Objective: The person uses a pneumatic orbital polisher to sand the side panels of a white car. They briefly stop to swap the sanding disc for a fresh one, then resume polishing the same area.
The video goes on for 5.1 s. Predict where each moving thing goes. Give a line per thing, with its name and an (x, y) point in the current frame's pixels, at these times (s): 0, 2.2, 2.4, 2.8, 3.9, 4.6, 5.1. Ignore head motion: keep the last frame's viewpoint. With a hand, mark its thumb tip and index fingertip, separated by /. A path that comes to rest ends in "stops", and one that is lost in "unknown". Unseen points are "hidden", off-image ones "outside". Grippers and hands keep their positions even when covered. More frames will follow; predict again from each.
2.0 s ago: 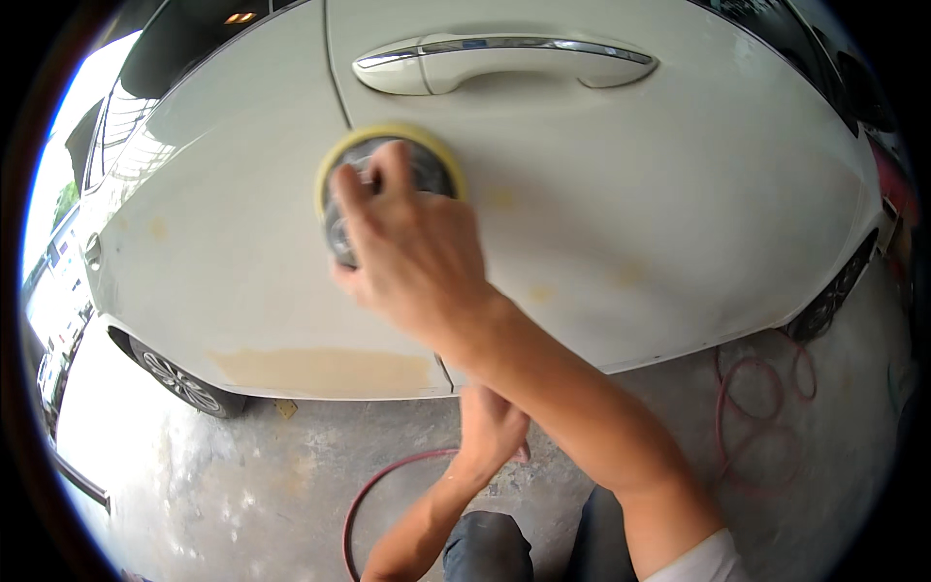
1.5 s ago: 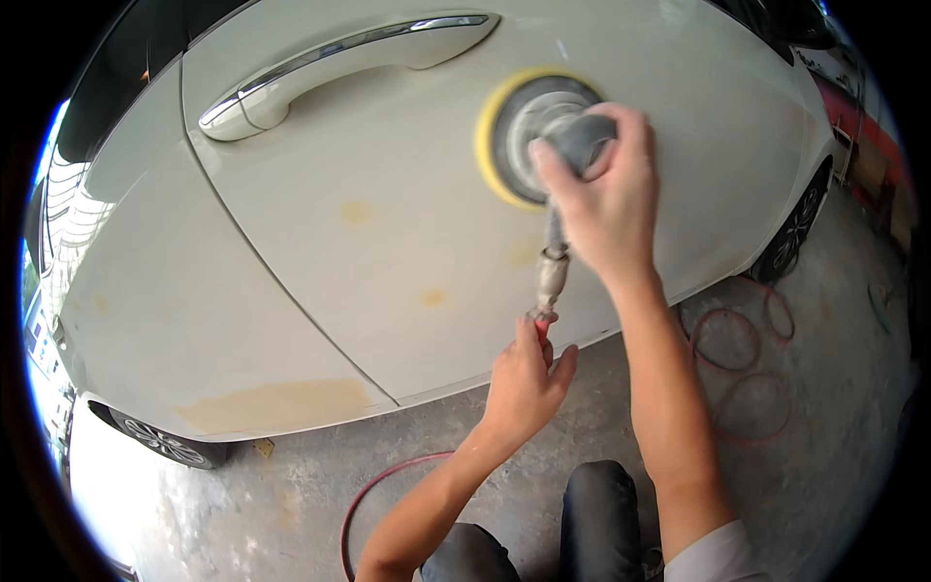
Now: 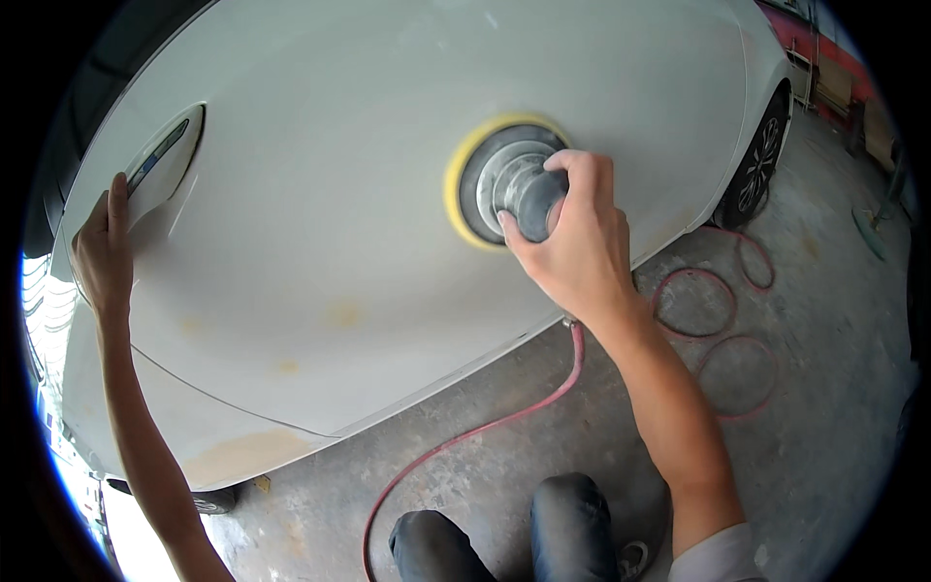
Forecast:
pneumatic orbital sander with yellow pad: (518, 186) (393, 342) (329, 322) (398, 350) (566, 238) (586, 220) (609, 234)
red air hose: (465, 434) (367, 441) (355, 443) (372, 429) (464, 413) stops
left hand: (119, 187)/(122, 208) (505, 411)/(484, 397) (469, 416)/(456, 400) (483, 433)/(471, 417) (577, 365)/(559, 354) (571, 360)/(551, 353) (550, 368)/(531, 361)
right hand: (509, 205)/(549, 152) (385, 367)/(411, 330) (334, 369)/(345, 330) (395, 378)/(416, 357) (544, 264)/(592, 228) (567, 250)/(610, 228) (590, 256)/(618, 248)

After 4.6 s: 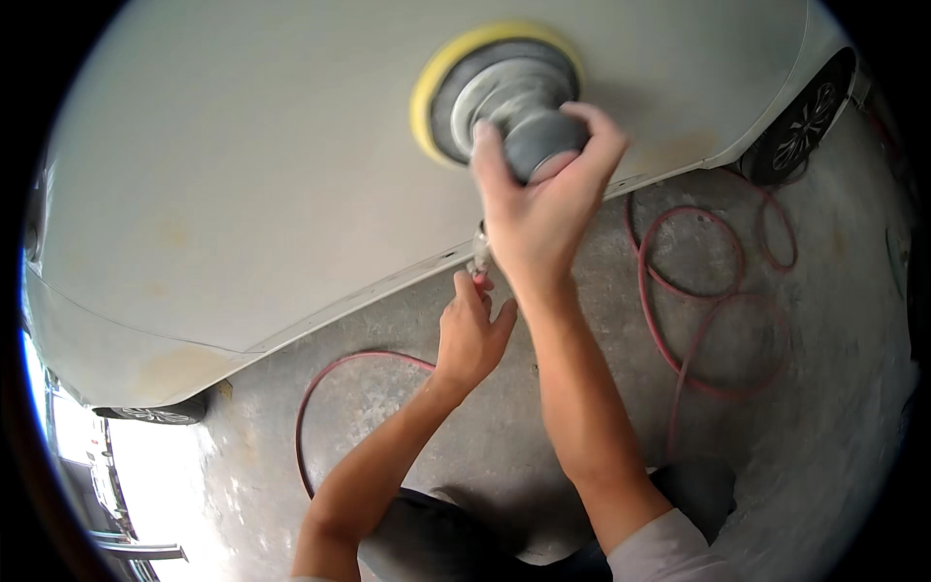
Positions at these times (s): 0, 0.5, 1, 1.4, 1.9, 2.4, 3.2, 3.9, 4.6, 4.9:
pneumatic orbital sander with yellow pad: (509, 111) (569, 142) (592, 144) (473, 224) (590, 186) (538, 232) (492, 237) (602, 164) (671, 112) (618, 108)
red air hose: (356, 354) (365, 352) (368, 362) (332, 362) (661, 327) (345, 404) (664, 353) (679, 343) (682, 341) (402, 391)
left hand: (505, 307)/(481, 293) (482, 310)/(459, 297) (503, 299)/(479, 281) (428, 338)/(410, 324) (489, 312)/(475, 293) (475, 357)/(453, 335) (418, 365)/(399, 353) (506, 311)/(486, 294) (574, 277)/(550, 263) (560, 290)/(536, 276)
right hand: (472, 155)/(554, 128) (531, 170)/(586, 166) (592, 156)/(628, 160) (462, 240)/(512, 232) (589, 193)/(604, 203) (540, 240)/(565, 244) (481, 252)/(516, 250) (614, 170)/(635, 183) (670, 126)/(702, 136) (585, 123)/(661, 112)

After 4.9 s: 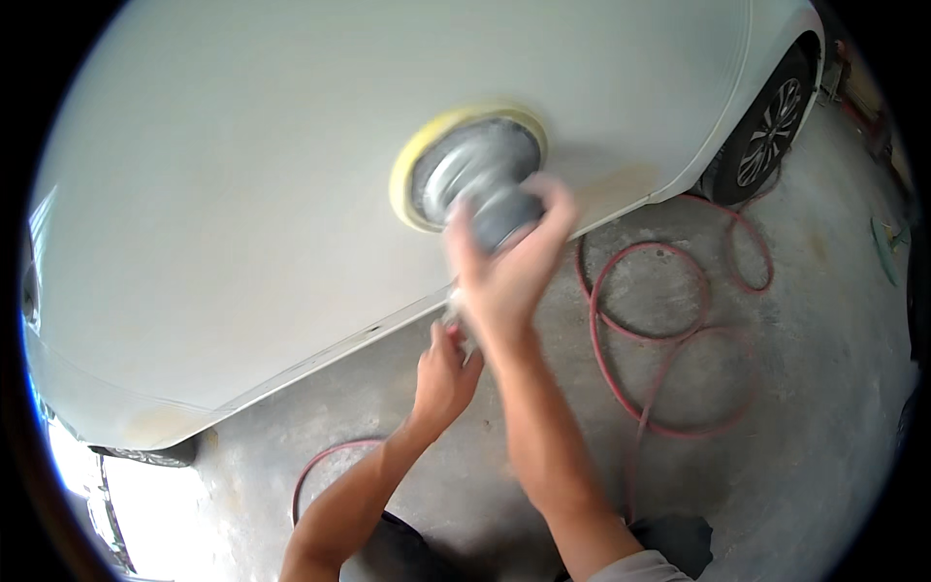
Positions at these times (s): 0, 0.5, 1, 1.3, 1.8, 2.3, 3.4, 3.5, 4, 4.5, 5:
pneumatic orbital sander with yellow pad: (480, 178) (388, 215) (377, 268) (313, 120) (242, 221) (176, 311) (264, 122) (169, 206) (137, 152) (161, 150) (128, 300)
red air hose: (337, 447) (323, 446) (316, 443) (301, 458) (303, 451) (294, 451) (283, 429) (276, 431) (256, 445) (263, 447) (561, 346)
left hand: (483, 349)/(458, 337) (471, 358)/(448, 335) (484, 381)/(472, 355) (480, 348)/(455, 336) (477, 369)/(454, 331) (435, 377)/(411, 364) (433, 337)/(414, 320) (403, 347)/(388, 330) (378, 345)/(358, 328) (390, 338)/(370, 321) (332, 365)/(324, 352)
right hand: (448, 201)/(531, 170) (369, 247)/(433, 206) (360, 299)/(399, 266) (317, 186)/(350, 119) (266, 263)/(250, 211) (204, 339)/(173, 334) (263, 153)/(297, 89) (192, 245)/(170, 192) (132, 177)/(141, 106) (164, 180)/(169, 107) (151, 343)/(123, 308)

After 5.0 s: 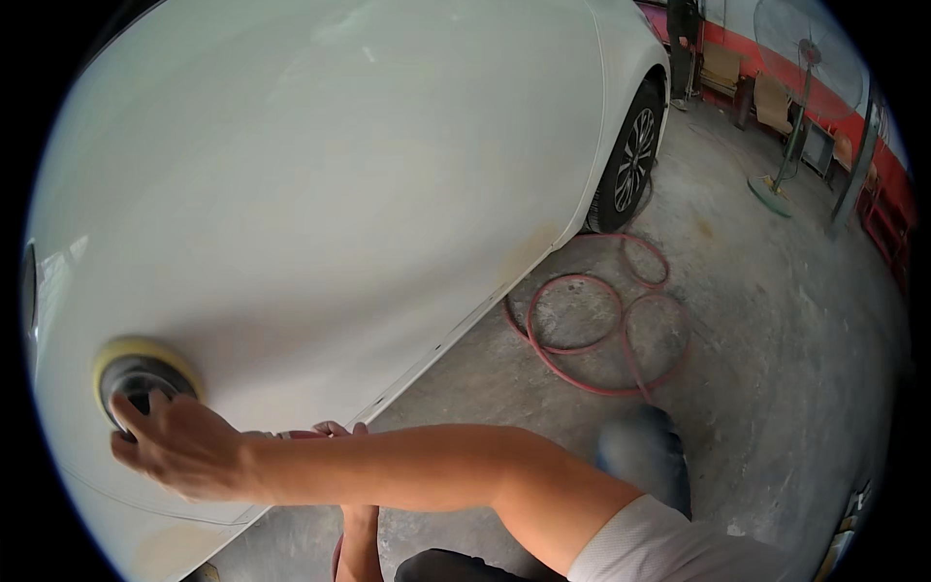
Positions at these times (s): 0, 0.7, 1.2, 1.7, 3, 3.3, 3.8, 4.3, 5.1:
pneumatic orbital sander with yellow pad: (143, 384) (455, 209) (436, 163) (419, 153) (450, 131) (443, 132) (403, 151) (191, 344) (501, 213)
red air hose: (560, 375) (409, 495) (427, 495) (408, 503) (406, 521) (400, 523) (372, 534) (450, 498) (439, 486)
left hand: (368, 438)/(356, 429) (510, 375)/(487, 371) (515, 356)/(486, 349) (495, 362)/(471, 362) (541, 336)/(511, 331) (532, 335)/(504, 333) (509, 346)/(481, 344) (405, 435)/(388, 424) (482, 384)/(462, 380)
right hand: (172, 433)/(138, 392) (443, 247)/(479, 198) (418, 210)/(459, 160) (392, 203)/(437, 149) (443, 159)/(482, 112) (430, 152)/(474, 105) (384, 178)/(422, 129) (206, 431)/(178, 384) (487, 246)/(525, 219)

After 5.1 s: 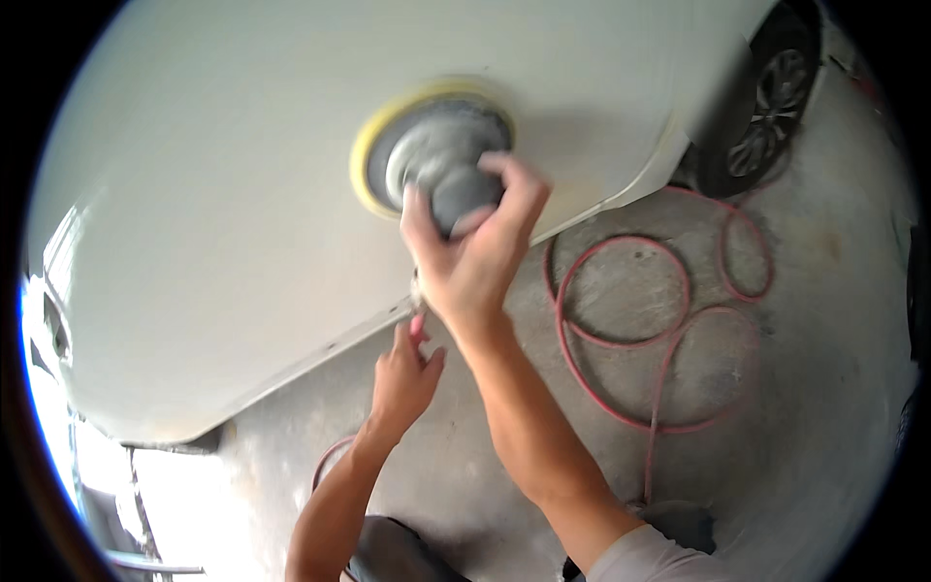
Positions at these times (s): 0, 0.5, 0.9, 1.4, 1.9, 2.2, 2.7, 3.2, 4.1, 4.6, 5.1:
pneumatic orbital sander with yellow pad: (442, 163) (470, 136) (450, 192) (525, 102) (508, 103) (408, 240) (442, 242) (434, 218) (360, 265) (343, 221) (320, 217)
red air hose: (335, 448) (340, 440) (343, 432) (356, 429) (349, 431) (349, 431) (346, 433) (344, 427) (338, 426) (333, 432) (337, 434)
left hand: (435, 357)/(416, 344) (462, 359)/(447, 344) (467, 377)/(454, 365) (469, 369)/(455, 357) (461, 374)/(444, 362) (468, 394)/(449, 387) (478, 392)/(458, 377) (468, 366)/(444, 346) (471, 383)/(464, 358) (473, 370)/(464, 345) (467, 375)/(458, 355)
right hand: (412, 213)/(483, 176) (457, 160)/(527, 134) (445, 201)/(502, 176) (520, 102)/(604, 98) (482, 134)/(552, 116) (391, 250)/(451, 211) (425, 267)/(476, 234) (409, 268)/(464, 236) (354, 297)/(374, 249) (347, 266)/(376, 216) (336, 292)/(339, 241)

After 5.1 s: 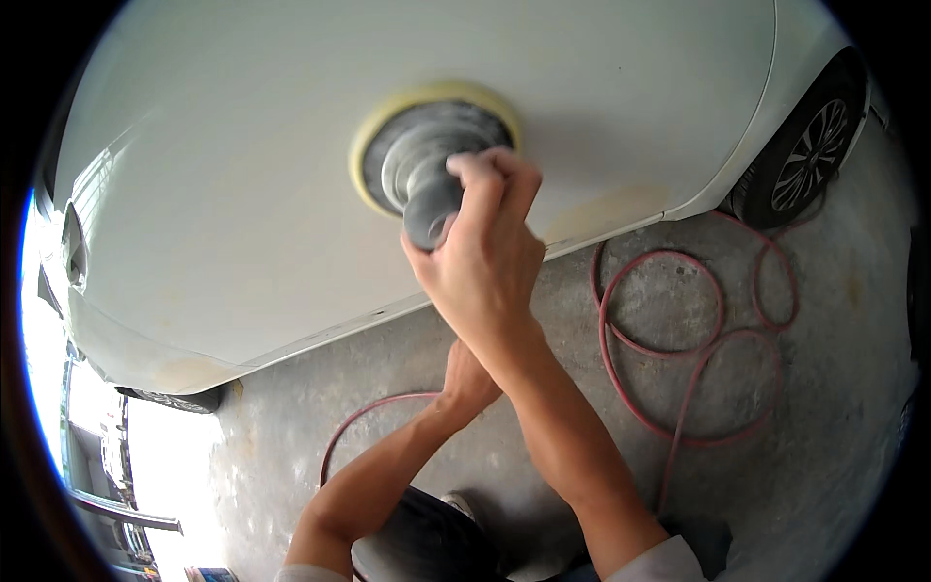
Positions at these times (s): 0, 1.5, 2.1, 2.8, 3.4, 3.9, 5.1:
pneumatic orbital sander with yellow pad: (431, 166) (527, 145) (560, 149) (626, 152) (451, 250) (690, 137) (697, 139)
red air hose: (378, 403) (407, 414) (516, 423) (386, 402) (300, 431) (364, 434) (742, 354)
left hand: (525, 357)/(516, 337) (560, 342)/(542, 308) (556, 354)/(537, 328) (509, 356)/(490, 327) (480, 365)/(460, 347) (616, 297)/(594, 273) (609, 301)/(592, 283)
right hand: (424, 248)/(455, 190) (518, 186)/(583, 145) (543, 182)/(601, 152) (605, 163)/(662, 174) (440, 259)/(484, 246) (680, 131)/(713, 127) (672, 172)/(725, 155)

